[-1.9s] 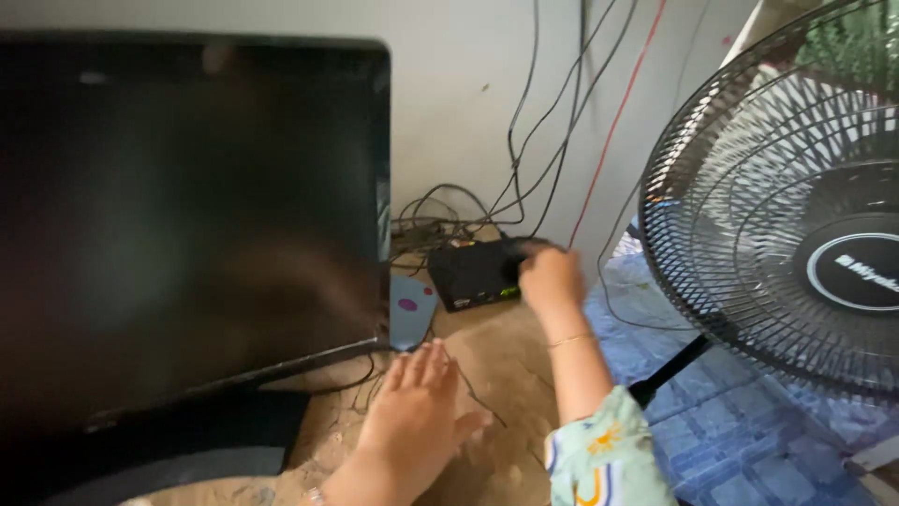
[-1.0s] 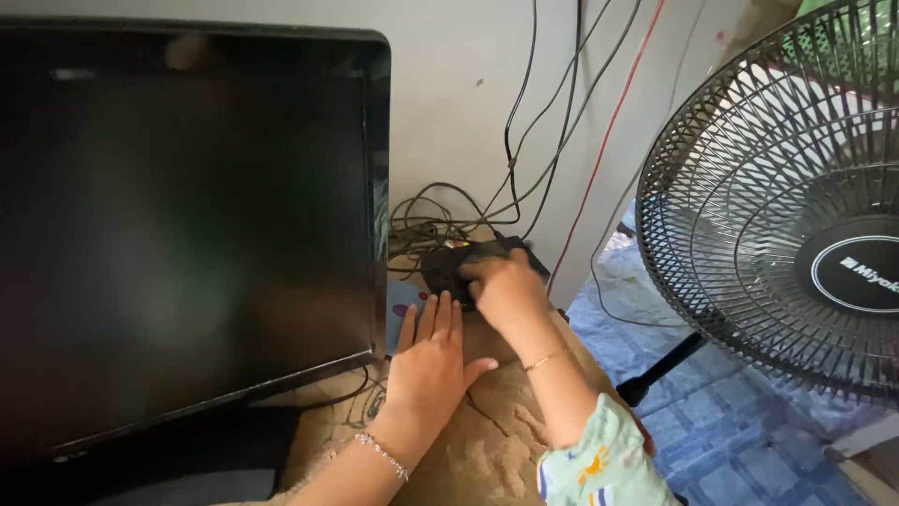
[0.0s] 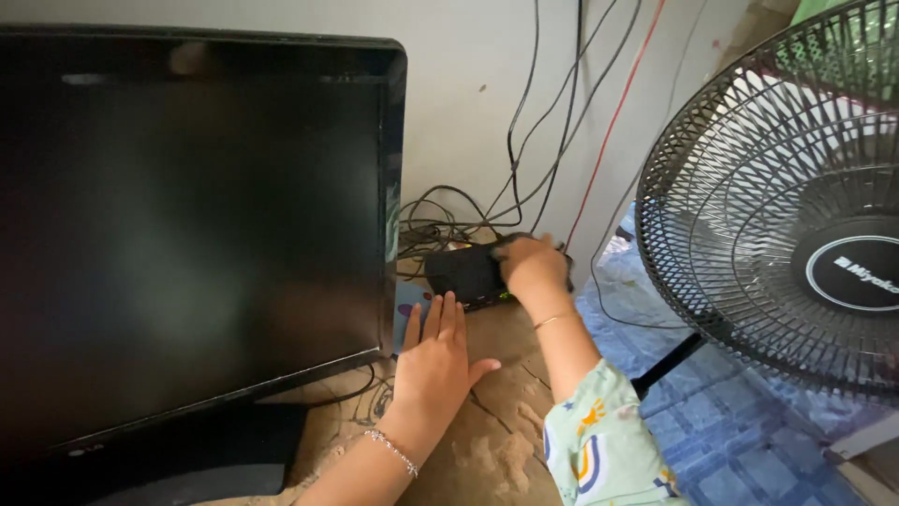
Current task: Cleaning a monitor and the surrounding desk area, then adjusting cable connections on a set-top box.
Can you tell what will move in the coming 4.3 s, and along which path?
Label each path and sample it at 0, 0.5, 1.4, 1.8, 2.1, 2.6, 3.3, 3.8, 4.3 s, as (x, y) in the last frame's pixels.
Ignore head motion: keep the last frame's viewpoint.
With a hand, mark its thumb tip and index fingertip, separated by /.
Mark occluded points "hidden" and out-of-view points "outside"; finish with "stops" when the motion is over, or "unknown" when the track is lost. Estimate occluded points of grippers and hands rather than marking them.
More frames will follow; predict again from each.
dark cleaning cloth: (528, 254) (531, 263) (522, 264) (523, 266) (484, 270) (494, 272) (529, 269) (481, 256) (493, 246)
right hand: (507, 262)/(495, 257) (517, 271)/(504, 267) (505, 282)/(487, 271) (503, 281)/(489, 273) (493, 296)/(476, 290) (495, 302)/(478, 299) (516, 278)/(512, 274) (482, 282)/(475, 271) (488, 264)/(466, 255)

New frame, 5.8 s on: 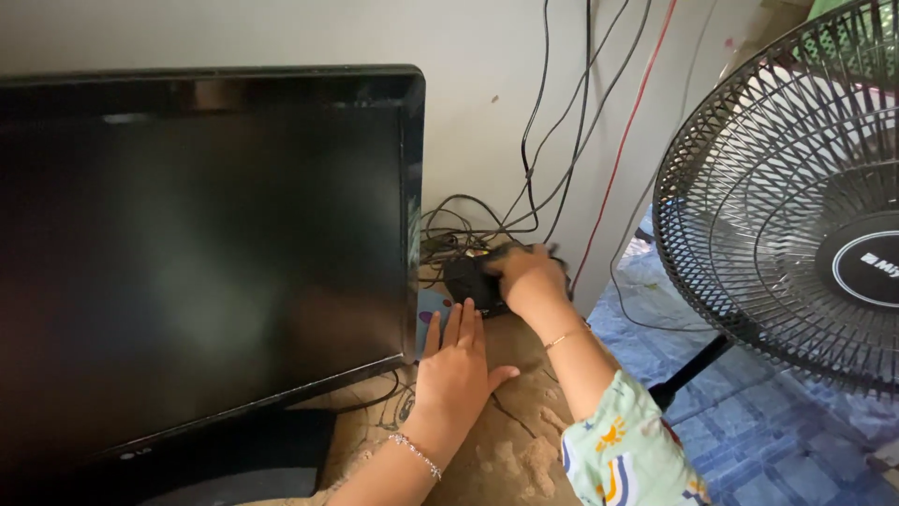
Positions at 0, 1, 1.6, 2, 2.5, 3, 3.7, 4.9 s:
dark cleaning cloth: (518, 260) (541, 265) (519, 272) (533, 271) (519, 263) (520, 262) (511, 268) (522, 263)
right hand: (507, 281)/(486, 273) (523, 280)/(506, 272) (520, 290)/(520, 286) (524, 281)/(522, 280) (511, 283)/(502, 276) (506, 278)/(500, 276) (498, 284)/(491, 278) (506, 281)/(501, 276)

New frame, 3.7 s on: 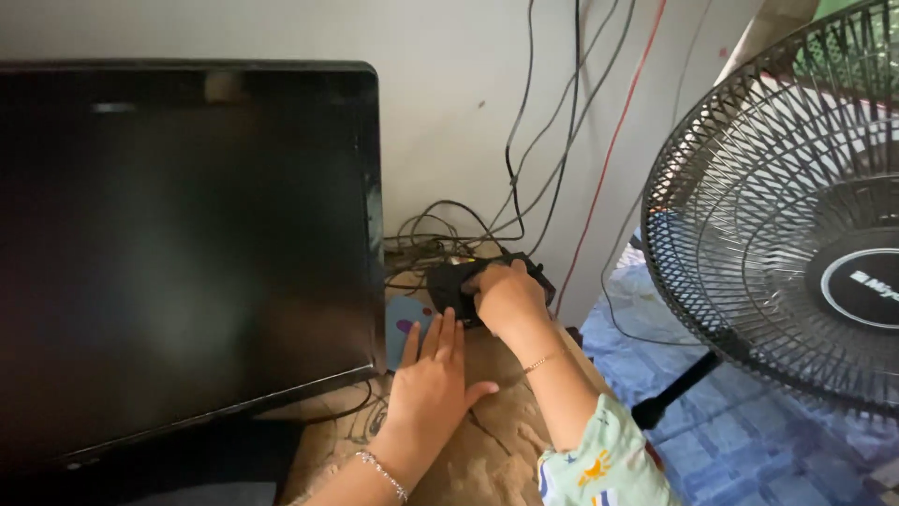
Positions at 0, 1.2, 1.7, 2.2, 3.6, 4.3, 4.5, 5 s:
dark cleaning cloth: (497, 275) (508, 271) (513, 271) (495, 275) (512, 273) (500, 259) (522, 273) (508, 274)
right hand: (483, 292)/(476, 286) (491, 289)/(486, 283) (496, 285)/(484, 283) (491, 295)/(478, 291) (510, 297)/(492, 294) (489, 277)/(471, 267) (507, 284)/(505, 280) (500, 290)/(484, 286)

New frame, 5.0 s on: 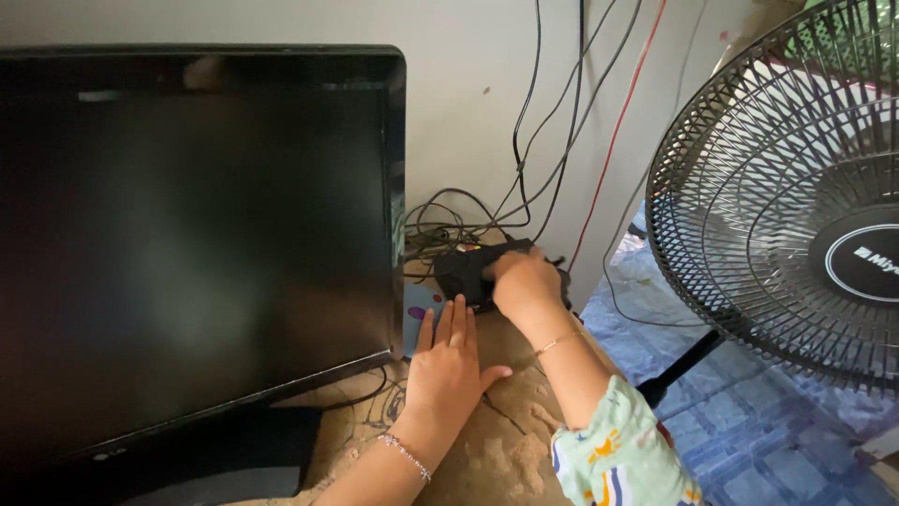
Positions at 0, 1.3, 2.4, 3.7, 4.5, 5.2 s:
dark cleaning cloth: (515, 261) (507, 259) (488, 252) (537, 265) (495, 261) (538, 260)
right hand: (509, 277)/(492, 273) (503, 279)/(483, 271) (484, 272)/(470, 267) (530, 285)/(517, 282) (495, 277)/(477, 271) (521, 264)/(518, 260)

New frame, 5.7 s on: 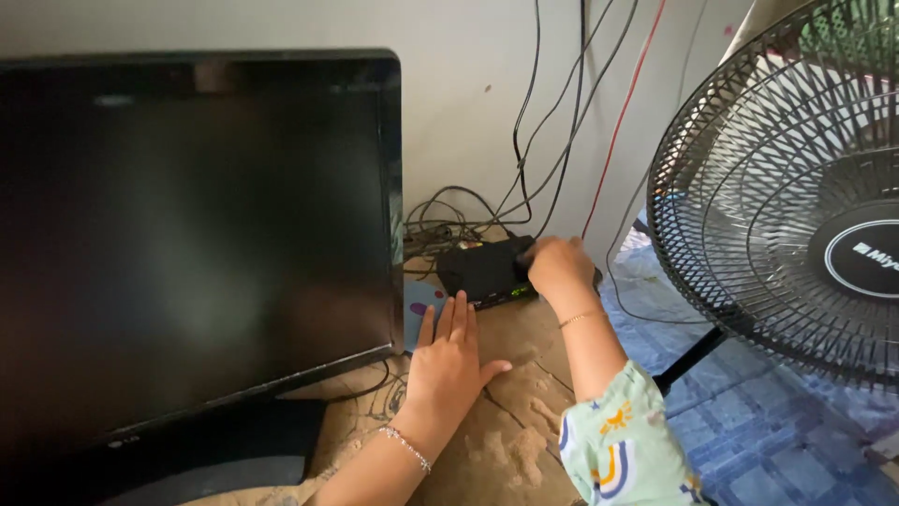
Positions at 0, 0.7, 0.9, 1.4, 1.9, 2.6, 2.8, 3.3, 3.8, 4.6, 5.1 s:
dark cleaning cloth: (548, 259) (513, 256) (540, 255) (527, 256) (507, 254) (472, 248) (465, 250) (545, 262) (541, 258) (536, 254) (535, 266)
right hand: (542, 262)/(525, 255) (507, 269)/(484, 262) (522, 258)/(504, 251) (512, 264)/(495, 255) (500, 268)/(480, 261) (470, 269)/(459, 266) (464, 270)/(456, 268) (543, 264)/(530, 262) (543, 264)/(523, 259) (539, 258)/(519, 254) (539, 272)/(514, 266)

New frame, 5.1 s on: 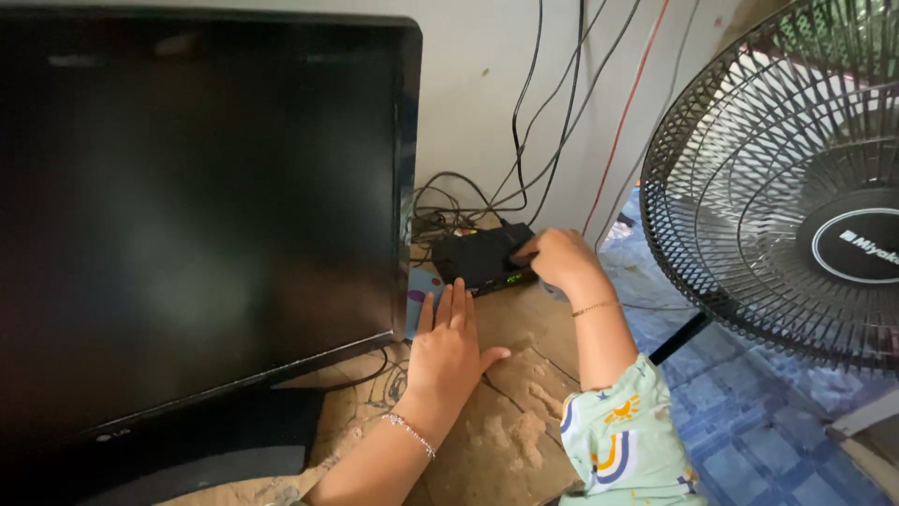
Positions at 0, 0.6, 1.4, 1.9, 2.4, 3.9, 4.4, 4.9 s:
dark cleaning cloth: (534, 254) (523, 257) (486, 251) (484, 246) (458, 252) (549, 250) (534, 244) (544, 245)
right hand: (538, 260)/(512, 255) (526, 269)/(502, 268) (493, 269)/(475, 270) (491, 264)/(467, 255) (463, 275)/(439, 270) (556, 251)/(541, 243) (519, 250)/(500, 241) (542, 245)/(520, 241)

